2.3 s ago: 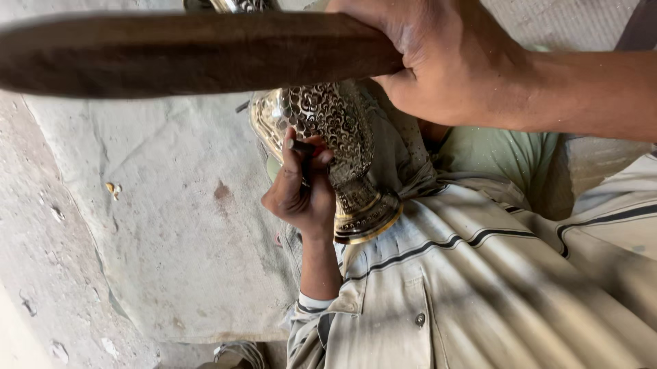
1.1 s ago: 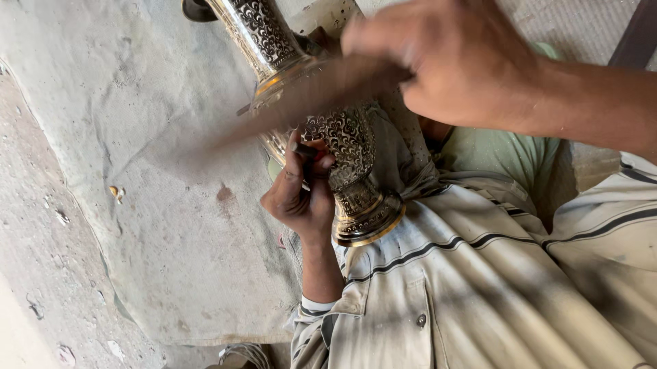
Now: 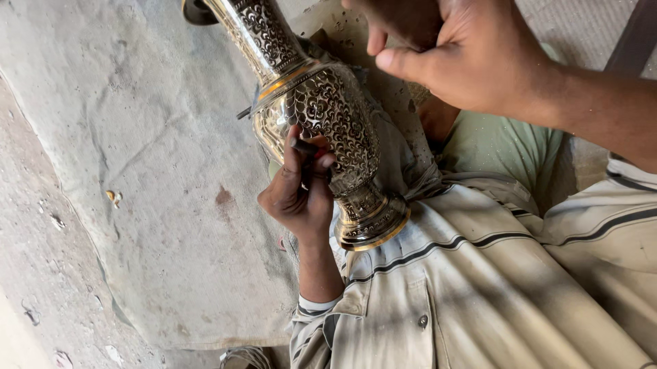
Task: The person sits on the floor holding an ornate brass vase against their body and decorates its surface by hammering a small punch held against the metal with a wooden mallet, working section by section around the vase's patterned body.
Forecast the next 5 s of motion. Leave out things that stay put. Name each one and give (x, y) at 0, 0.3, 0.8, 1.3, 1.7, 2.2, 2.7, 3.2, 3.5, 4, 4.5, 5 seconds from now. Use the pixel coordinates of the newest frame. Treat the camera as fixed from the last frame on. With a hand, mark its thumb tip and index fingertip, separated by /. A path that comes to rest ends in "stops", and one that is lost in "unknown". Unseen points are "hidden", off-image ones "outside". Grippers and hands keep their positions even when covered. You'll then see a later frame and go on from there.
wooden mallet stick: (406, 18) (402, 26) (370, 57) outside (250, 55) (319, 68) (327, 55) (317, 45) (313, 42) (379, 33) outside outside
small metal punch with red band: (309, 150) (320, 149) (315, 146) (305, 142) (300, 141) (292, 131) (284, 131) (285, 130) (285, 127) (298, 118) (304, 107) (311, 108)
left hand: (321, 154)/(292, 130) (327, 155)/(303, 132) (324, 154)/(298, 127) (312, 147)/(287, 123) (307, 143)/(283, 118) (300, 135)/(290, 119) (291, 132)/(269, 110) (287, 134)/(279, 115) (289, 132)/(288, 118) (298, 125)/(284, 99) (313, 118)/(291, 88) (318, 114)/(298, 83)
right hand: (371, 52)/(348, 14) (382, 58)/(372, 34) (445, 57)/(424, 30) (373, 41)/(365, 10) (373, 46)/(332, 14) (370, 25)/(334, 35) (365, 29)/(331, 24) (376, 27)/(338, 14) (388, 34)/(362, 9) (418, 3)/(396, 6) outside outside

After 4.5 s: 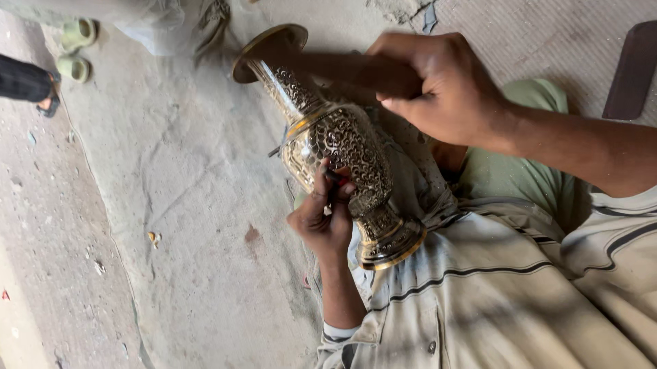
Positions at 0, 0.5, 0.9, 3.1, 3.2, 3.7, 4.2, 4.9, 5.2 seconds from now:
wooden mallet stick: (359, 72) (382, 100) (373, 126) (564, 200) (563, 182) (557, 153) (485, 123) (472, 135) (476, 139)
small metal punch with red band: (335, 177) (341, 179) (319, 189) hidden hidden hidden (268, 193) (270, 200) (278, 195)
left hand: (342, 185)/(325, 163) (347, 183)/(331, 160) (327, 192)/(314, 183) (321, 250)/(325, 256) (323, 253)/(328, 258) (312, 295)/(319, 295) (268, 196)/(262, 183) (278, 206)/(264, 192) (287, 200)/(272, 182)
right hand: (386, 98)/(377, 75) (416, 97)/(388, 77) (419, 120)/(395, 112) (473, 230)/(485, 219) (477, 219)/(487, 208) (529, 153)/(529, 143) (455, 154)/(454, 153) (441, 173)/(443, 165) (445, 177)/(451, 161)

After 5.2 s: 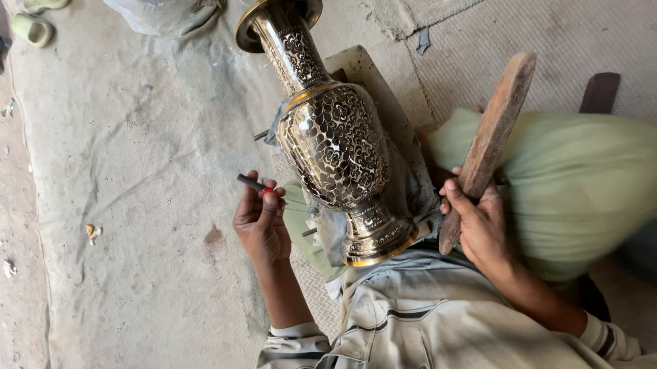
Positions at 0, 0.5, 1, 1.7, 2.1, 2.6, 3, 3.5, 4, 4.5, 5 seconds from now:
wooden mallet stick: (487, 149) (418, 127) (388, 137) (380, 150) (371, 158) (381, 158) (387, 159) (348, 167) (409, 111) (400, 107) (392, 122)
small metal punch with red band: (260, 188) (328, 172) (325, 188) hidden hidden hidden hidden hidden (321, 195) (326, 189) (319, 199)
left hand: (270, 193)/(254, 172) (345, 181)/(310, 151) (328, 192)/(317, 170) (325, 196)/(315, 185) (327, 198)/(321, 186) (331, 200)/(321, 193) (328, 201)/(333, 197) (318, 207)/(325, 196) (324, 198)/(314, 180) (330, 198)/(318, 175) (330, 198)/(301, 181)
right hand: (451, 186)/(456, 172) (432, 160)/(443, 135) (432, 133)/(400, 112) (430, 123)/(388, 118) (425, 131)/(392, 129) (424, 137)/(393, 131) (428, 143)/(403, 136) (415, 154)/(401, 140) (400, 138)/(393, 115) (419, 136)/(413, 115) (460, 135)/(435, 112)

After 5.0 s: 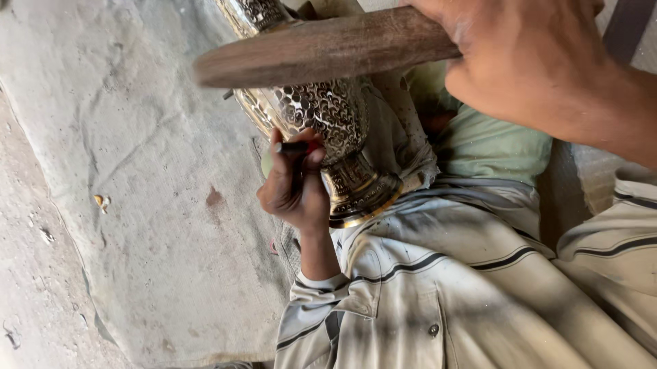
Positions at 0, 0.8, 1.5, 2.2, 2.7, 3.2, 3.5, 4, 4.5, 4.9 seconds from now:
wooden mallet stick: (370, 43) (309, 123) (307, 126) (306, 142) (296, 145) (294, 104) (377, 52) (395, 58) (360, 46) (365, 70)
small metal punch with red band: (297, 148) hidden hidden hidden hidden (309, 146) (298, 139) (321, 135) stops
left hand: (311, 145)/(271, 128) (302, 150)/(296, 144) (302, 153)/(287, 151) (304, 162)/(291, 158) (309, 165)/(301, 156) (311, 148)/(290, 134) (314, 140)/(279, 126) (318, 144)/(311, 118) (319, 146)/(311, 121) (318, 144)/(315, 129)
right hand: (455, 51)/(422, 21) (353, 71)/(370, 69) (347, 79)/(358, 83) (331, 88)/(333, 90) (356, 85)/(349, 79) (367, 66)/(332, 62) (429, 32)/(417, 28) (433, 48)/(396, 23) (396, 61)/(374, 31) (427, 46)/(382, 34)

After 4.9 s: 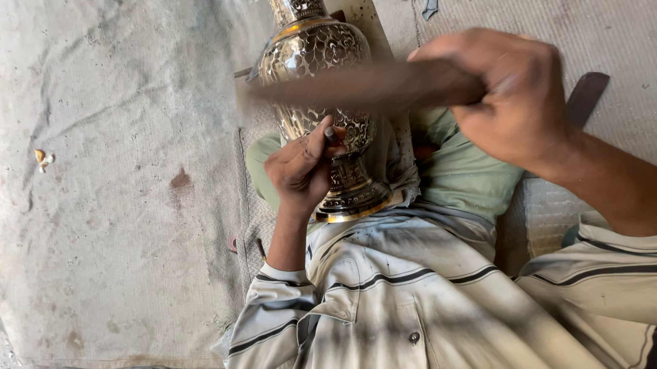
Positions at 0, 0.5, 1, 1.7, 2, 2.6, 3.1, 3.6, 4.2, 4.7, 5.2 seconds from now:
wooden mallet stick: (395, 86) (441, 50) (415, 114) (445, 85) (435, 69) (477, 56) (424, 100) (520, 62) (538, 80) (459, 125) (549, 108)
small metal punch with red band: (333, 136) (337, 140) (341, 139) (347, 137) (347, 131) (352, 130) (369, 131) (372, 134) (379, 137) (373, 142) (381, 139)
left hand: (323, 147)/(331, 129) (325, 148)/(335, 132) (328, 156)/(343, 142) (333, 154)/(343, 128) (337, 150)/(344, 116) (348, 145)/(348, 119) (338, 146)/(371, 113) (352, 150)/(373, 126) (346, 156)/(377, 131) (353, 154)/(377, 138) (348, 153)/(383, 131)
right hand: (453, 81)/(423, 59) (434, 88)/(452, 61) (467, 97)/(445, 94) (446, 104)/(450, 98) (463, 50)/(457, 61) (441, 93)/(435, 71) (433, 129)/(441, 94) (460, 106)/(472, 90) (466, 120)/(480, 107) (473, 123)/(468, 105) (475, 130)/(498, 109)

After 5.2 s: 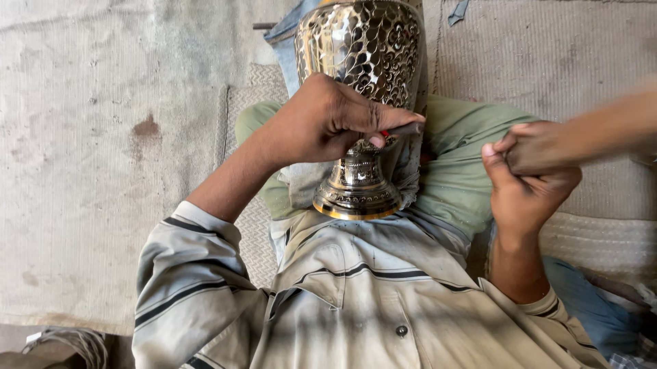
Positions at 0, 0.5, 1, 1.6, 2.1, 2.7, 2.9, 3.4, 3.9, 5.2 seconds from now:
wooden mallet stick: (575, 138) (479, 141) (467, 117) (448, 108) (418, 108) (426, 110) (422, 117) (459, 105) (430, 122) (492, 106)
small metal punch with red band: (400, 130) (393, 129) (376, 127) (328, 86) (330, 106) (330, 121) (330, 119) (329, 116) (322, 126) (334, 99)
left hand: (358, 137)/(408, 122) (355, 133)/(407, 119) (365, 133)/(404, 101) (330, 113)/(330, 59) (320, 120)/(350, 87) (318, 119)/(350, 101) (312, 120)/(350, 98) (311, 114)/(350, 101) (310, 117)/(344, 98) (320, 112)/(352, 81)
right hand: (492, 143)/(523, 127) (489, 147)/(503, 144) (510, 117)/(498, 110) (415, 155)/(448, 135) (442, 131)/(446, 101) (462, 123)/(473, 102) (463, 131)/(466, 109) (470, 122)/(490, 106) (466, 141)/(480, 116) (450, 113)/(465, 97)

